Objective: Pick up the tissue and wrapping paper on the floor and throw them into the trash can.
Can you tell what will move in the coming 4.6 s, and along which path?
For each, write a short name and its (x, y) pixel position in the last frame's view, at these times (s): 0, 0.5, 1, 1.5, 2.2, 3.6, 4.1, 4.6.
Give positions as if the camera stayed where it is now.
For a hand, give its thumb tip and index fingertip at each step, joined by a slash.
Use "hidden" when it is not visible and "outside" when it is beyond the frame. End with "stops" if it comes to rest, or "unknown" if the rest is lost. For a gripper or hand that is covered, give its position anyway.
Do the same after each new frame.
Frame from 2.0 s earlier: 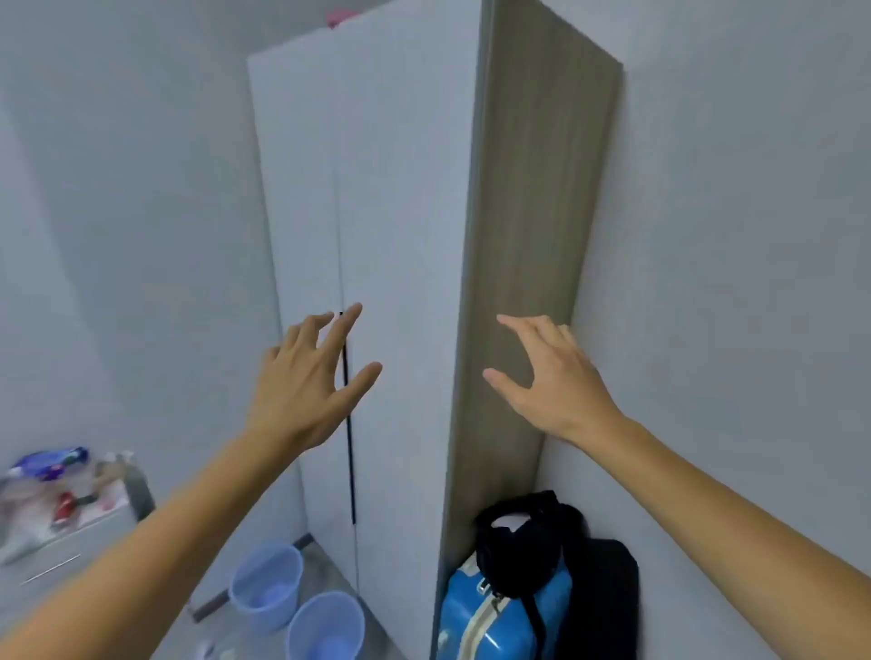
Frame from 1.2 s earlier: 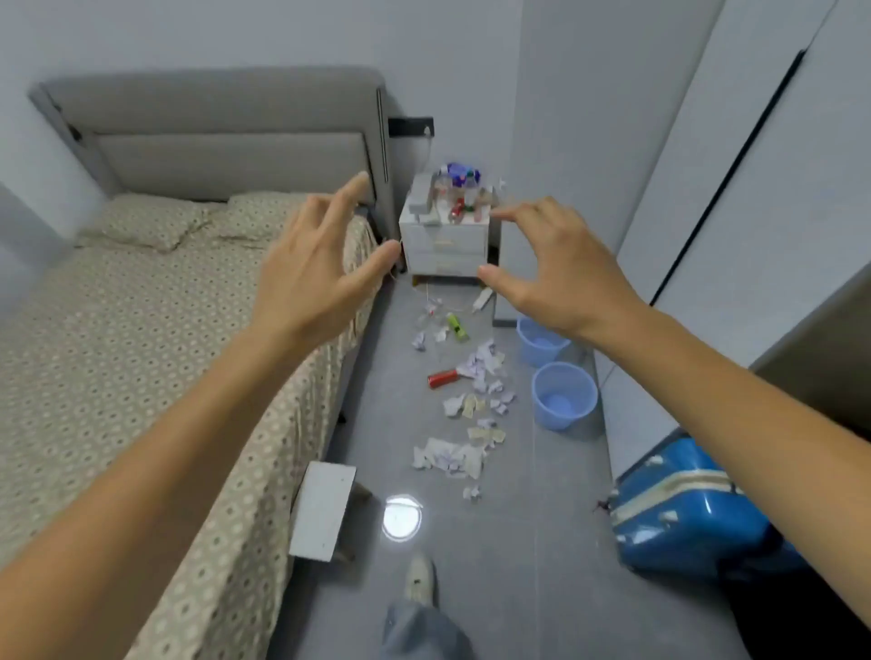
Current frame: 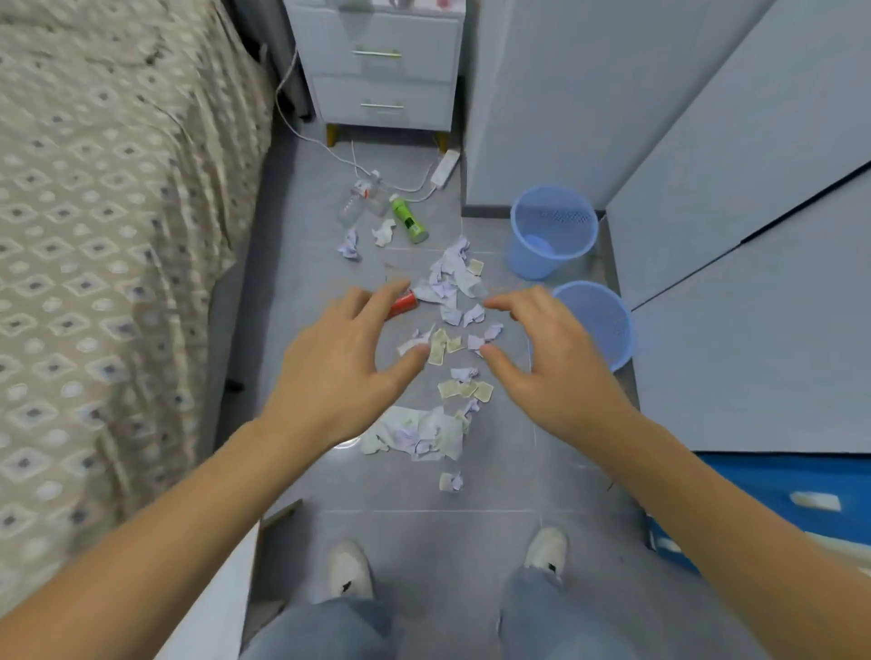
white tissue piece: (412, 344) (412, 344) (412, 344) (412, 344) (423, 356) (579, 337) (559, 347) (559, 347)
yellowish square wrapper: (449, 389) (468, 389) (453, 377) (574, 333) hidden hidden hidden hidden
yellowish square wrapper: (482, 391) (484, 393) (488, 384) (604, 337) hidden hidden hidden hidden
small crumpled printed paper: (464, 374) (464, 374) (464, 374) (462, 377) (461, 380) (557, 363) hidden hidden
left hand: (424, 339)/(407, 271) (458, 391)/(457, 379) (453, 381)/(450, 381) (576, 339)/(577, 313) (415, 367)/(409, 344) (569, 331)/(566, 319) (426, 360)/(417, 337) (435, 352)/(434, 339)
right hand: (488, 344)/(487, 304) (485, 402)/(486, 389) (495, 389)/(493, 384) (588, 339)/(607, 335) (472, 376)/(461, 357) (598, 329)/(597, 317) (477, 362)/(463, 342) (493, 366)/(481, 357)

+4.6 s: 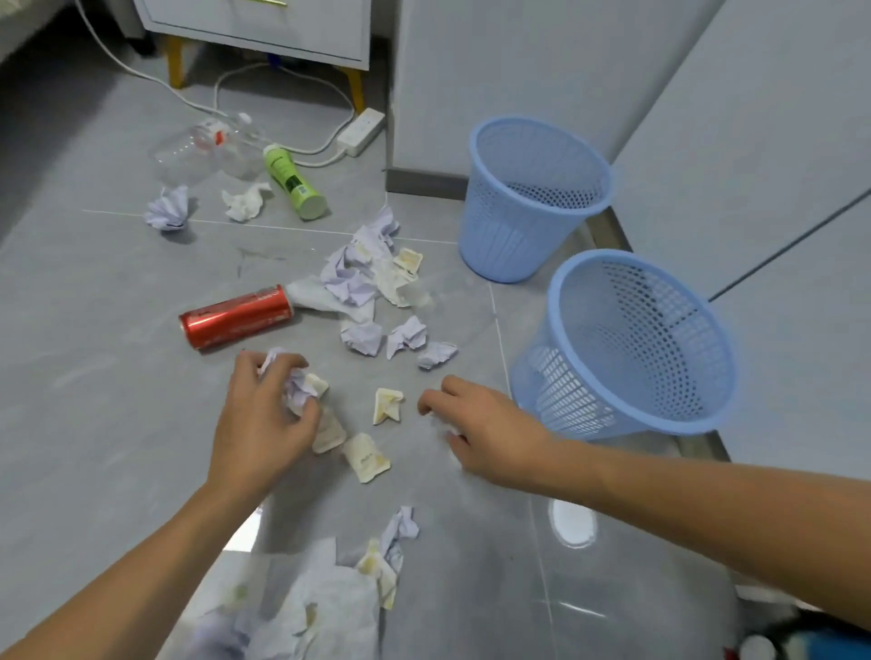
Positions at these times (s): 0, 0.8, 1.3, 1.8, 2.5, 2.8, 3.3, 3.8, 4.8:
large white tissue bunch: (320, 610) (320, 610) (354, 635) (399, 527) (835, 149) (715, 266) (613, 376) (613, 376) hidden
yellowish wrapper pair: (325, 425) (325, 425) (325, 425) (325, 425) (325, 425) (325, 425) (325, 425) (341, 439) (371, 387)
stained tissue and wrapper bunch: hidden hidden hidden hidden (464, 417) (464, 417) (432, 413) (406, 410) (562, 318)
yellowish wrapper with paper scrap: (385, 558) (385, 558) (405, 596) (449, 507) (699, 346) (687, 363) (644, 400) hidden hidden
left hand: (315, 400)/(311, 368) (484, 405)/(469, 393) outside/(322, 603) (357, 566)/(360, 528) (821, 187)/(786, 180) (716, 264)/(687, 263) (674, 340)/(666, 301) (371, 380)/(362, 353) (384, 391)/(371, 401)
right hand: (454, 428)/(424, 408) (556, 412)/(554, 392) (427, 606)/(401, 577) (458, 511)/(464, 507) (700, 356)/(707, 361) (696, 367)/(711, 374) (678, 370)/(691, 343) (437, 410)/(418, 374) (558, 332)/(566, 326)

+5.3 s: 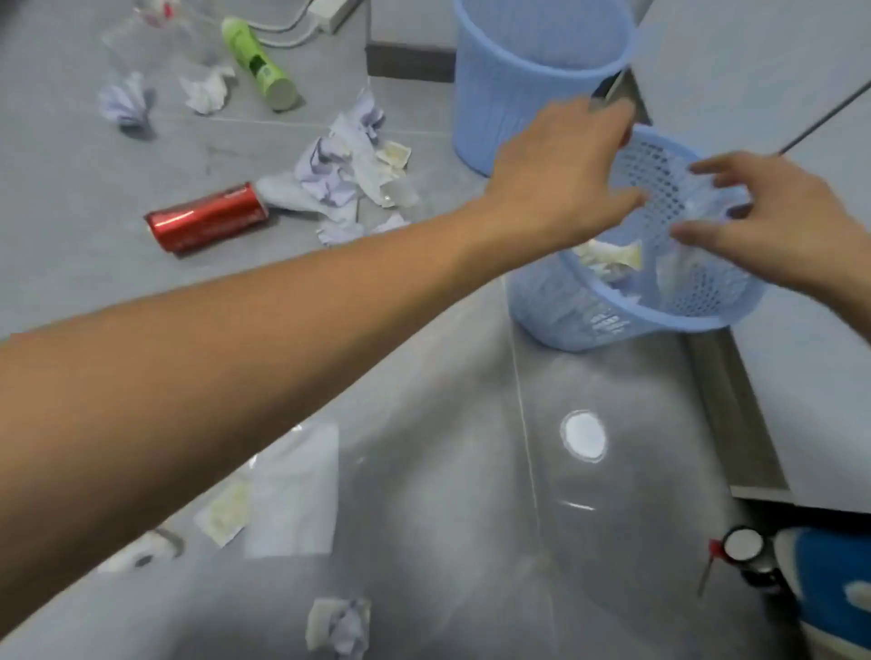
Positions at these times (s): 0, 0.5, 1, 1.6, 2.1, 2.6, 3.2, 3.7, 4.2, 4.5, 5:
small crumpled printed paper: (348, 630) (348, 630) (348, 630) (348, 630) (348, 630) (348, 630) (344, 659) (435, 358) (437, 232) (632, 228) hidden
yellowish square wrapper: (320, 623) (320, 623) (320, 623) (320, 623) (320, 623) (320, 623) (320, 623) (320, 623) (346, 541) (442, 432) (592, 260)
flat white tissue: (294, 493) (294, 493) (294, 493) (317, 552) (686, 230) hidden hidden hidden hidden (608, 301) (608, 301)
crumpled white tissue: (140, 551) (140, 551) (149, 542) (184, 503) (449, 242) hidden hidden hidden hidden hidden hidden
yellowish square wrapper: (225, 513) (225, 513) (231, 515) (285, 525) (693, 168) hidden hidden hidden hidden hidden hidden
left hand: (652, 187)/(625, 134) (199, 337)/(190, 313) (120, 588)/(148, 474) (147, 531)/(162, 519) (492, 219)/(513, 230) (655, 271)/(653, 224) outside (436, 378)/(450, 363) (465, 261)/(449, 241) (654, 240)/(641, 215) (567, 168)/(557, 113)
right hand: (658, 218)/(676, 156) (312, 355)/(300, 309) (277, 588)/(217, 542) (301, 527)/(277, 523) (702, 182)/(706, 171) (663, 256)/(644, 242) (420, 526)/(394, 505) (564, 338)/(551, 335) (393, 579)/(347, 567) (480, 463)/(468, 456) (677, 231)/(669, 201)

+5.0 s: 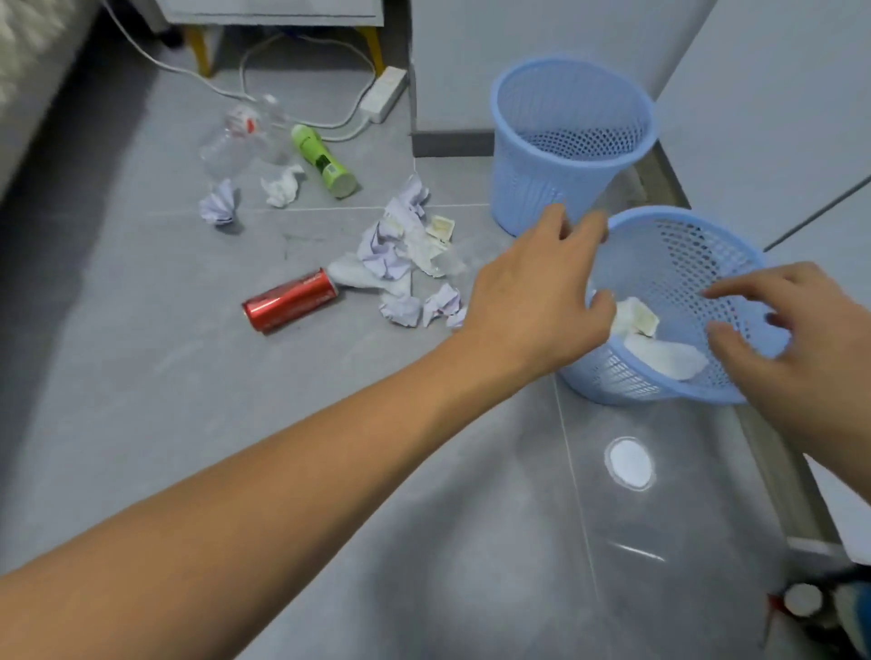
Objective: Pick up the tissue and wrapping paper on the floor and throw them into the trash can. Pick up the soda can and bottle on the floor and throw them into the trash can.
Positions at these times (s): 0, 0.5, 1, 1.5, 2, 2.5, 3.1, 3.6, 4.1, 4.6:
red soda can: (290, 301) (290, 301) (290, 301) (290, 301) (290, 301) (290, 301) (290, 301) (290, 301) (279, 308) (298, 277)
green bottle: (324, 161) (324, 161) (324, 161) (324, 161) (324, 161) (324, 161) (324, 161) (324, 161) (324, 161) (339, 182)
small lavender paper ball: (400, 310) (400, 310) (400, 310) (400, 310) (408, 304) (416, 297) (555, 128) (519, 162) stops
lavender crumpled paper scraps: (441, 303) (441, 303) (441, 303) (441, 303) (440, 313) (440, 368) (600, 154) (540, 199) stops

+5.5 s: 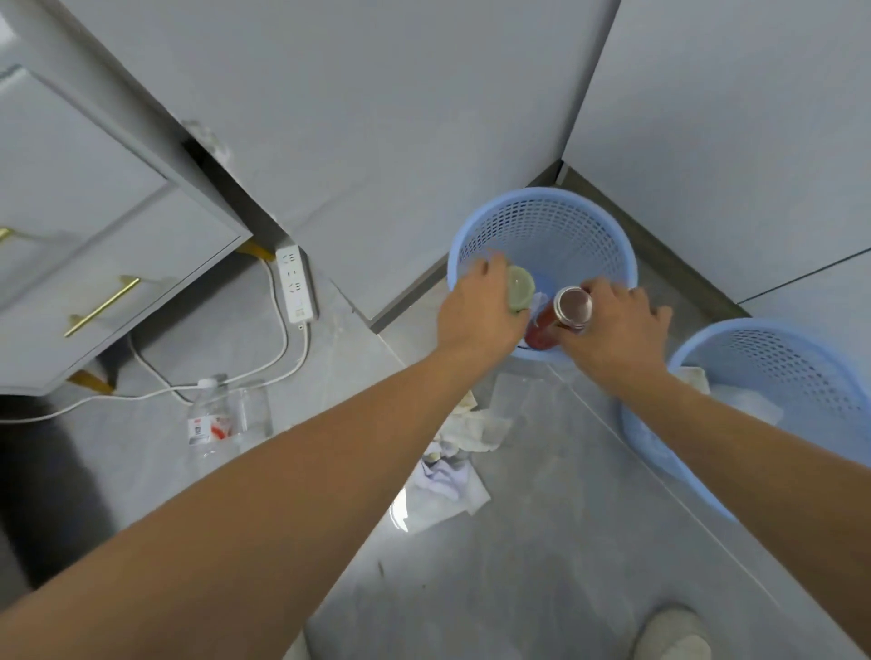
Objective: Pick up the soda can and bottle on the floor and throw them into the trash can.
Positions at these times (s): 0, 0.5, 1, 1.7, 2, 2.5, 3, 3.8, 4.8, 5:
red soda can: (558, 318) (537, 298) stops
long white tissue with clear plastic: (471, 431) (471, 431) (471, 431) (469, 442) (488, 454) (813, 449) (811, 441) (720, 437) stops
lavender crumpled paper: (415, 389) (415, 389) (420, 387) (430, 426) (436, 437) (636, 435) hidden hidden hidden hidden
printed paper and tissue bunch: (444, 486) (444, 486) (444, 486) (444, 486) (444, 486) (444, 486) (444, 486) (435, 504) (548, 503) (555, 505)
left hand: (529, 305)/(506, 270) (408, 426)/(398, 404) (440, 420)/(428, 373) (433, 435)/(428, 423) (455, 451)/(442, 431) (710, 469)/(690, 436) (822, 437)/(786, 368) (432, 546)/(418, 473) (449, 449)/(458, 406) (443, 437)/(457, 414)
right hand: (554, 326)/(583, 307) (523, 486)/(521, 465) (494, 431)/(497, 378) (509, 452)/(508, 448) (534, 468)/(539, 466) outside (825, 439)/(825, 407) (456, 533)/(442, 474) (577, 515)/(577, 518) (580, 515)/(580, 520)

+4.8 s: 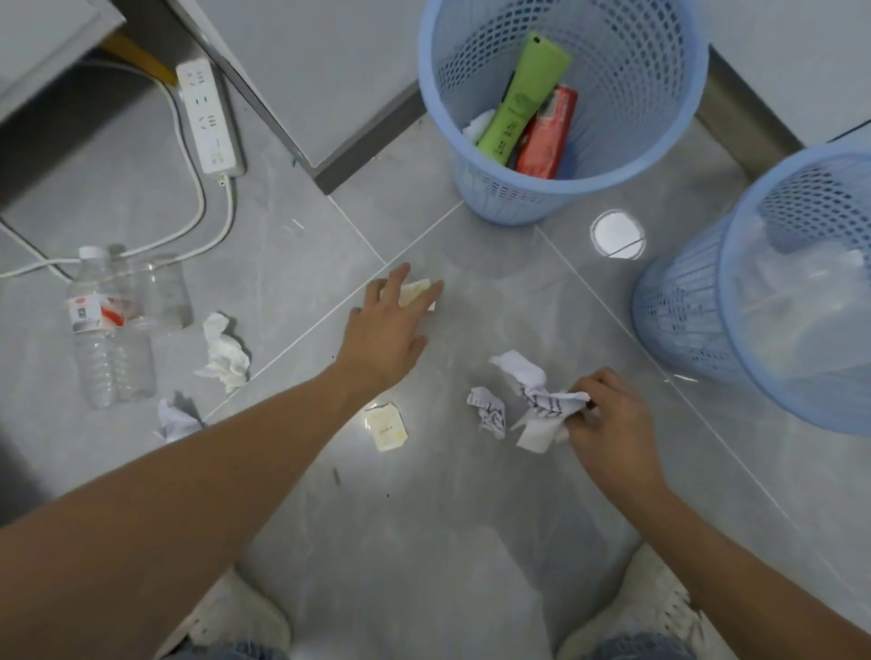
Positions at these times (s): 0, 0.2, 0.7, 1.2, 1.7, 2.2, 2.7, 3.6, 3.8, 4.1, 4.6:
small twisted white tissue: (223, 352) (223, 352) (223, 352) (223, 352) (223, 352) (223, 352) (223, 352) (200, 416) (214, 437) (236, 470) (381, 446)
lavender crumpled paper ball: (177, 420) (177, 420) (177, 420) (177, 420) (177, 420) (177, 420) (177, 420) (177, 420) (193, 431) (266, 393) (340, 422)
yellowish square wrapper: (416, 293) hidden hidden hidden outside hidden hidden hidden hidden hidden hidden
printed paper and tissue bunch: (542, 401) (550, 403) (469, 455) (494, 440) outside (789, 281) stops
left hand: (422, 338)/(433, 285) (414, 327)/(432, 299) (401, 462)/(385, 421) (401, 424)/(392, 417) outside outside (143, 447)/(135, 407) (78, 347)/(42, 344) (59, 380)/(28, 374) (84, 462)/(67, 442) (356, 442)/(352, 399)
right hand: (577, 414)/(577, 417) (581, 414)/(583, 418) (499, 457)/(501, 467) (528, 442)/(529, 452) outside outside (304, 404)/(287, 384) (208, 397)/(182, 372) (192, 487)/(142, 467) (250, 449)/(233, 440) (387, 451)/(345, 412)

